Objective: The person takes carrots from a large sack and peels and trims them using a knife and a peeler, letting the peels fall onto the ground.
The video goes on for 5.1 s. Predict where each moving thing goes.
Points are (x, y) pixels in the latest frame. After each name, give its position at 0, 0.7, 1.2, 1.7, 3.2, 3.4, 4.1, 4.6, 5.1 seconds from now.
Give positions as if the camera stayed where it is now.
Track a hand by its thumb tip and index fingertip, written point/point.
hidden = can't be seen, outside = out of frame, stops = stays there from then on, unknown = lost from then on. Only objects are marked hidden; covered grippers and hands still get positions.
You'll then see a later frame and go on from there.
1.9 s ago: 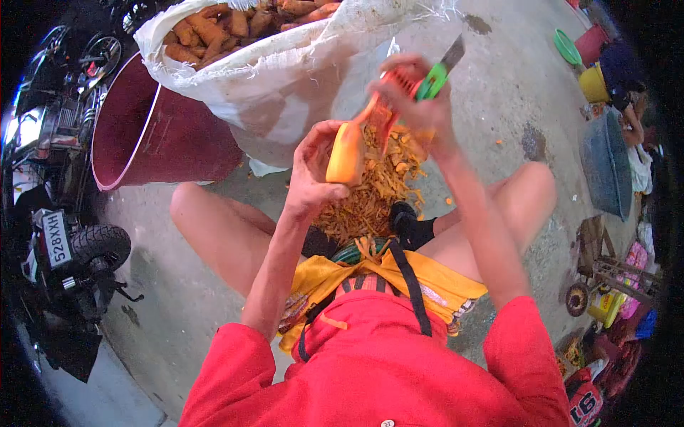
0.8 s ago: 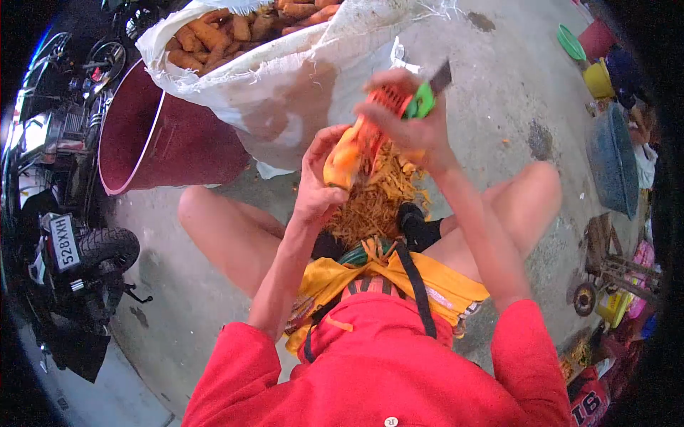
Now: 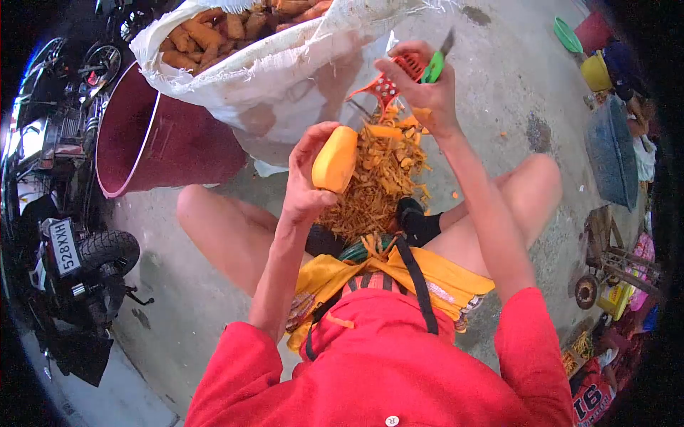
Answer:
red-orange Y-shaped peeler: (391, 81) (380, 90) (382, 103) (385, 87) (395, 166) (401, 175) (401, 162) (403, 150) (384, 169)
green-handled knife: (437, 61) (426, 63) (428, 73) (429, 63) (378, 128) (378, 136) (380, 120) (391, 109) (375, 133)
short thick carrot: (335, 160) (335, 158) (342, 152) (338, 164) (319, 150) (187, 125) hidden hidden hidden
slender carrot: hidden hidden hidden hidden hidden hidden hidden (283, 102) (344, 143)
left hand: (342, 192)/(336, 123) (341, 194)/(334, 126) (350, 188)/(344, 120) (339, 202)/(340, 131) (333, 166)/(323, 150) (162, 131)/(196, 102) (217, 43)/(198, 47) (247, 73)/(281, 59) (360, 137)/(350, 136)
right hand: (377, 68)/(388, 57) (369, 80)/(377, 68) (358, 97)/(369, 78) (367, 80)/(379, 63) (377, 150)/(391, 137) (383, 157)/(395, 142) (388, 145)/(399, 129) (393, 134)/(409, 124) (378, 153)/(375, 136)

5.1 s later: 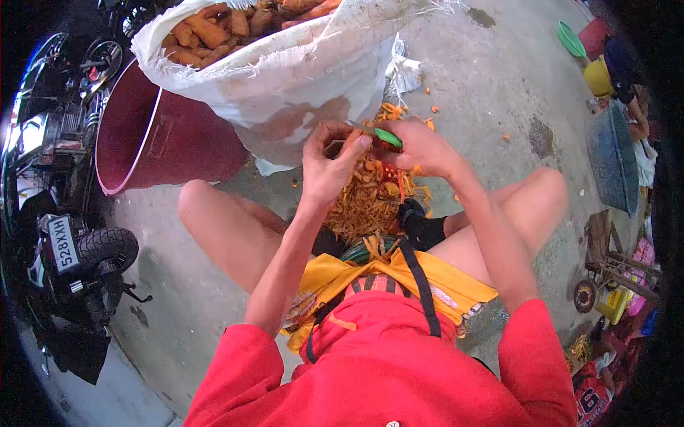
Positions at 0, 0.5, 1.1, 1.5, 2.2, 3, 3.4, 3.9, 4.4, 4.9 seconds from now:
red-orange Y-shaped peeler: (390, 172) (401, 128) (388, 108) (387, 105) (376, 122) (377, 119) (391, 101) (359, 146) (409, 89) (363, 157)
green-handled knife: (382, 135) (408, 96) (415, 91) (415, 91) (408, 107) (404, 105) (423, 87) (389, 124) (444, 73) (395, 135)
slender carrot: (351, 144) (329, 156) (348, 169) (344, 169) (340, 170) (340, 172) (341, 174) (340, 170) (350, 175) (347, 178)
left hand: (367, 139)/(356, 138) (322, 125)/(328, 122) (337, 139)/(354, 138) (332, 136)/(352, 139) (335, 139)/(353, 141) (333, 143)/(349, 143) (337, 145)/(357, 142) (333, 136)/(356, 132) (346, 146)/(367, 148) (344, 139)/(360, 139)
right hand: (385, 156)/(382, 138) (391, 118)/(403, 110) (372, 104)/(385, 95) (372, 101)/(382, 89) (364, 119)/(375, 103) (363, 117)/(374, 105) (380, 97)/(391, 85) (347, 148)/(356, 120) (400, 80)/(409, 68) (356, 144)/(359, 125)

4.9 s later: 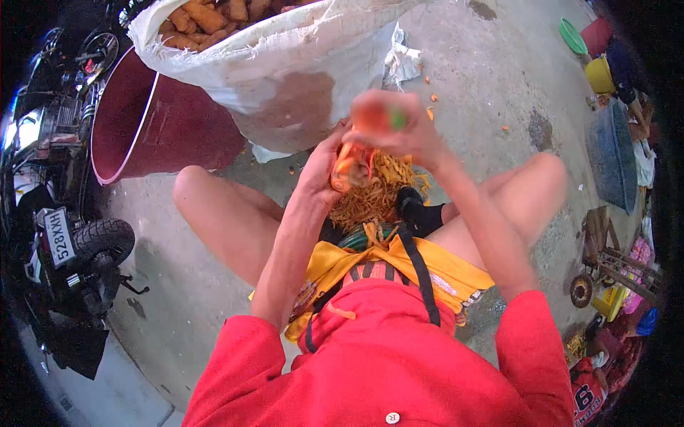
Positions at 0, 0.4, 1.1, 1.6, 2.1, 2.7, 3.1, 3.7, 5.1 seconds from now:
red-orange Y-shaped peeler: (363, 139) (374, 109) (361, 137) (385, 85) (372, 112) (377, 99) (402, 143) hidden (382, 166)
green-handled knife: (397, 117) (405, 94) (392, 116) (418, 69) (407, 92) (407, 87) (387, 108) (382, 114) (357, 134)
slender carrot: (346, 162) (347, 159) (341, 160) (342, 156) (345, 158) (339, 160) (346, 143) (345, 144) (336, 137)
left hand: (343, 122)/(360, 123) (343, 121)/(363, 121) (344, 116)/(359, 114) (337, 125)/(352, 122) (339, 122)/(357, 122) (338, 124)/(354, 124) (357, 148)/(355, 145) (353, 162)/(343, 151) (353, 143)/(346, 132)
right hand: (357, 126)/(360, 106) (359, 116)/(367, 99) (351, 127)/(360, 98) (372, 85)/(378, 65) (358, 111)/(367, 89) (366, 98)/(375, 86) (392, 123)/(396, 106) (396, 130)/(399, 120) (375, 143)/(373, 125)

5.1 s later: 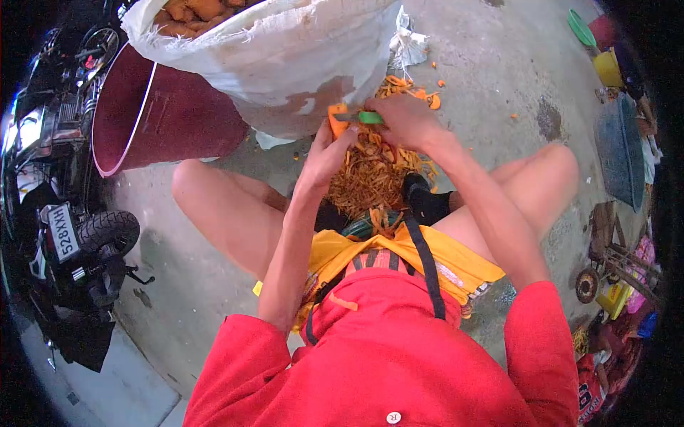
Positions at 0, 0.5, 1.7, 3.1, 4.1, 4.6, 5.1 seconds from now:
red-orange Y-shaped peeler: (387, 151) (417, 141) (411, 144) (424, 132) (412, 121) (414, 140) (421, 138)
green-handled knife: (361, 117) (402, 103) (392, 108) (401, 96) (403, 80) (401, 97) (408, 96)
slender carrot: (339, 121) (341, 123) (301, 100) hidden hidden hidden hidden
long tapered carrot: hidden hidden hidden hidden (340, 56) (360, 120) (360, 123)
left hand: (356, 126)/(349, 116) (353, 133)/(344, 119) (306, 125)/(301, 104) outside (348, 82)/(357, 80) (364, 136)/(354, 127) (364, 141)/(348, 127)
right hand: (379, 127)/(378, 108) (415, 121)/(419, 112) (399, 130)/(410, 117) (414, 118)/(420, 100) (410, 106)/(411, 88) (414, 111)/(418, 107) (419, 108)/(421, 104)

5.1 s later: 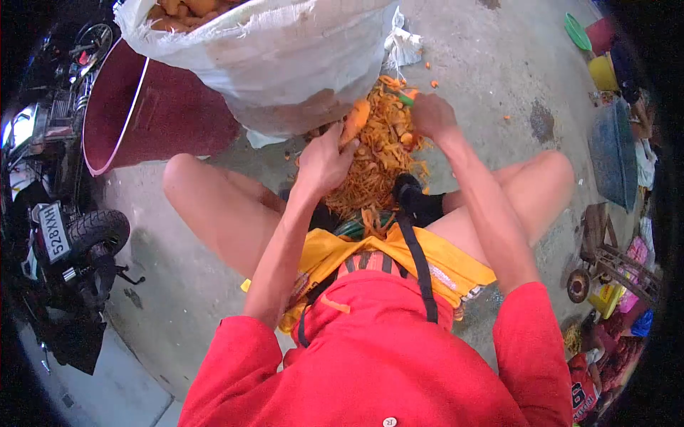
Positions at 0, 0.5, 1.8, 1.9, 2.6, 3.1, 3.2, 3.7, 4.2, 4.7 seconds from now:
red-orange Y-shaped peeler: (415, 139) (395, 130) (352, 129) (351, 127) (349, 133) (386, 78) (378, 88) (342, 141) (380, 70) (369, 91)
green-handled knife: (402, 96) (387, 94) (393, 97) (389, 99) (387, 103) (410, 61) (407, 68) (375, 122) (412, 59) (408, 74)
long tapered carrot: (354, 123) (311, 115) (332, 148) (336, 151) (333, 163) (338, 158) (336, 155) (332, 162) (334, 150) (335, 146)
left hand: (357, 141)/(341, 126) (319, 106)/(312, 100) (330, 110)/(338, 98) (335, 116)/(345, 106) (335, 114)/(347, 111) (334, 121)/(349, 116) (333, 118)/(350, 112) (327, 112)/(340, 105) (333, 118)/(347, 114) (328, 113)/(345, 110)
right hand: (413, 109)/(415, 104) (389, 108)/(398, 101) (348, 113)/(356, 85) (342, 119)/(351, 91) (351, 108)/(354, 93) (373, 68)/(381, 60) (363, 82)/(369, 72) (336, 136)/(341, 118) (370, 66)/(376, 56) (358, 93)/(366, 78)

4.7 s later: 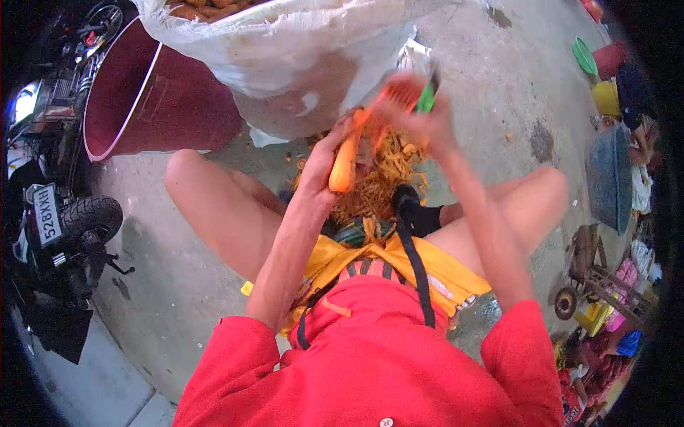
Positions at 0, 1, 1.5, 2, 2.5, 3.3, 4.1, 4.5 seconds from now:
red-orange Y-shaped peeler: (389, 105) (384, 96) (412, 74) (391, 106) (378, 125) (402, 80) (424, 71) (428, 72)
green-handled knife: (429, 92) (420, 85) (449, 67) (430, 96) (413, 118) (440, 68) (463, 63) (466, 65)
long tapered carrot: (347, 154) (353, 136) (356, 143) (354, 144) (350, 148) (352, 141) (360, 135) (362, 139)
left hand: (344, 121)/(360, 120) (343, 112)/(362, 101) (349, 126)/(364, 115) (350, 122)/(362, 108) (346, 119)/(360, 107) (348, 127)/(359, 112) (350, 122)/(371, 119) (351, 127)/(371, 134)
right hand: (378, 105)/(386, 92) (383, 87)/(390, 71) (406, 67)/(414, 55) (384, 102)/(389, 87) (371, 122)/(374, 104) (395, 71)/(402, 63) (419, 62)/(427, 54) (423, 60)/(432, 52)

